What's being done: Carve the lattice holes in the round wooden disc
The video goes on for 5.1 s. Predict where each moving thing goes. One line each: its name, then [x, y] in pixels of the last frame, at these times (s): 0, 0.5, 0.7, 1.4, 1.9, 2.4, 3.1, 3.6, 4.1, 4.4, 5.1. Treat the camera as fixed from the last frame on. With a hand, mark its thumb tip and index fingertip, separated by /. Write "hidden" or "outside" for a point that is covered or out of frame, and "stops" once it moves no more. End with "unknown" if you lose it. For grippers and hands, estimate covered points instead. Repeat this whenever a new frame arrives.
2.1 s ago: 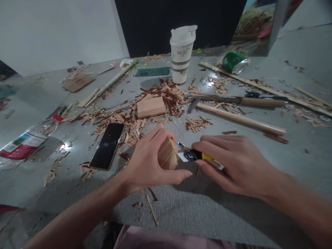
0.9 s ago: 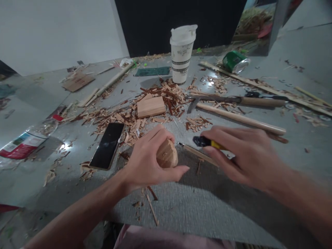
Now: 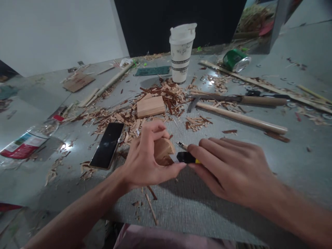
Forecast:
round wooden disc with lattice holes: [163, 151] [169, 152] [176, 153] [168, 144] [169, 145] [167, 144] [166, 146] [166, 147] [167, 147] [167, 148] [165, 146]
black and yellow utility knife: [194, 160] [210, 140] [201, 143] [196, 147] [190, 152] [189, 151] [190, 152] [221, 116] [197, 150] [193, 154] [237, 106]
left hand: [179, 162]/[171, 136] [181, 163]/[171, 129] [183, 163]/[183, 130] [183, 158]/[172, 135] [189, 159]/[174, 138] [185, 153]/[171, 137] [185, 153]/[172, 137] [180, 152]/[170, 138] [186, 159]/[171, 137] [189, 159]/[173, 139] [178, 152]/[170, 132]
right hand: [194, 157]/[195, 153] [187, 144]/[199, 149] [179, 153]/[195, 153] [193, 151]/[197, 153] [192, 157]/[187, 155] [189, 155]/[186, 149] [190, 155]/[188, 148] [216, 124]/[215, 119] [193, 154]/[191, 150] [191, 156]/[188, 153] [229, 111]/[223, 113]

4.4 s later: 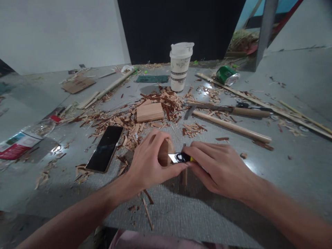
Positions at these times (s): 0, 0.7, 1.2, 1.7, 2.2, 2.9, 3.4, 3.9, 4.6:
round wooden disc with lattice holes: [165, 152] [163, 150] [166, 155] [164, 159] [165, 146] [173, 158] [177, 158] [169, 144] [164, 141]
black and yellow utility knife: [189, 158] [228, 116] [191, 162] [193, 154] [216, 143] [206, 154] [209, 147] [212, 145] [196, 144]
left hand: [185, 163]/[171, 144] [175, 156]/[169, 137] [185, 168]/[171, 149] [178, 160]/[170, 155] [162, 133]/[168, 133] [178, 157]/[183, 136] [176, 153]/[188, 139] [169, 138]/[167, 126] [166, 137]/[161, 125]
right hand: [188, 160]/[185, 158] [221, 120]/[216, 122] [188, 166]/[186, 163] [191, 156]/[191, 154] [200, 130]/[202, 141] [184, 157]/[180, 154] [185, 150]/[187, 145] [193, 135]/[195, 142] [194, 147]/[190, 148]

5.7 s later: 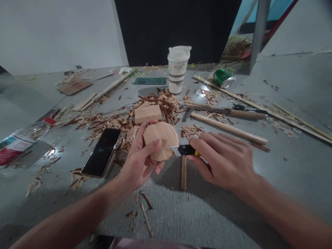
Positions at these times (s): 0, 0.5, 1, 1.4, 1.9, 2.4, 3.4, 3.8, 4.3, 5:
round wooden disc with lattice holes: [161, 141] [163, 142] [163, 148] [162, 149] [157, 144] [162, 149] [161, 146] [163, 153] stops
black and yellow utility knife: [193, 151] [195, 153] [201, 158] [200, 160] [198, 155] [195, 160] [201, 172] [193, 161] [188, 166] [189, 169]
left hand: [166, 138]/[156, 124] [165, 140]/[158, 126] [168, 146]/[158, 131] [166, 144]/[155, 131] [166, 143]/[151, 128] [167, 145]/[158, 130] [165, 140]/[157, 129] [169, 148]/[164, 134] [171, 148]/[167, 137] [171, 147]/[168, 137]
right hand: [186, 152]/[191, 148] [188, 153]/[193, 150] [190, 162]/[199, 159] [189, 167]/[197, 164] [191, 158]/[194, 157] [189, 164]/[191, 160] [192, 182]/[195, 172] [190, 158]/[202, 172] [181, 168]/[190, 184] [181, 168]/[193, 186]

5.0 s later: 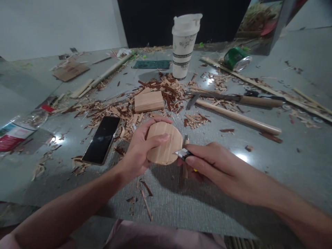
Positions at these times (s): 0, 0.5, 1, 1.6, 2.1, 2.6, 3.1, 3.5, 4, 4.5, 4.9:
round wooden disc with lattice holes: [164, 143] [172, 148] [160, 135] [163, 138] stops
black and yellow utility knife: [191, 159] [175, 178] [195, 146] [186, 152] [186, 152] [185, 152] [186, 153] [185, 153] [184, 152] [184, 152] [182, 154]
small wooden-handled carving chisel: [185, 162] [196, 155] hidden hidden hidden hidden hidden hidden hidden hidden hidden
left hand: [173, 136]/[169, 125] [179, 137]/[175, 124] [166, 126]/[163, 117] [168, 130]/[165, 120] [169, 131]/[166, 122] [168, 132]/[166, 122] [169, 130]/[165, 121] [168, 131]/[164, 122] [167, 130]/[164, 122] stops
right hand: [183, 159]/[196, 177] [171, 180]/[171, 186] [186, 147]/[197, 165] [179, 153]/[190, 169] [180, 155]/[191, 170] [178, 155]/[189, 170] [179, 156]/[191, 171] [177, 155]/[188, 169] [178, 156]/[187, 169] [178, 154]/[187, 169] [175, 156]/[183, 168]

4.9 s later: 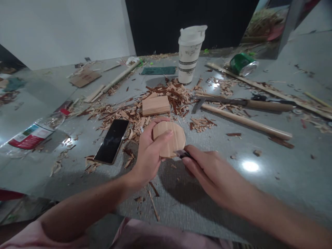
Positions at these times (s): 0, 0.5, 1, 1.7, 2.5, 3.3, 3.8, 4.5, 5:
right hand: [182, 158]/[190, 169] [182, 155]/[192, 174] [185, 155]/[193, 174] [184, 157]/[192, 176] [183, 156]/[192, 173] [185, 157]/[192, 171] [184, 156]/[192, 169] [184, 157]/[192, 167] [183, 155]/[185, 162]

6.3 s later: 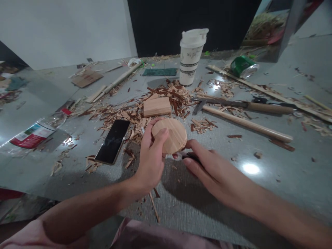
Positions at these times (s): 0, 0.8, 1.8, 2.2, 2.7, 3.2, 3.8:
round wooden disc with lattice holes: [169, 136] [181, 153] [179, 151] [170, 146] [174, 147] [184, 150] [180, 154]
black and yellow utility knife: [192, 157] [211, 155] [217, 154] [215, 152] [215, 158] [222, 155] [211, 154]
left hand: [168, 128]/[163, 121] [174, 132]/[195, 134] [169, 130]/[191, 135] [157, 126]/[181, 127] [162, 134]/[180, 122] [179, 143]/[184, 130] [198, 174]/[189, 138]
right hand: [182, 157]/[181, 158] [193, 156]/[185, 143] [199, 148]/[196, 142] [192, 156]/[192, 148] [192, 156]/[192, 148] [199, 145]/[199, 136] [207, 158]/[203, 156]

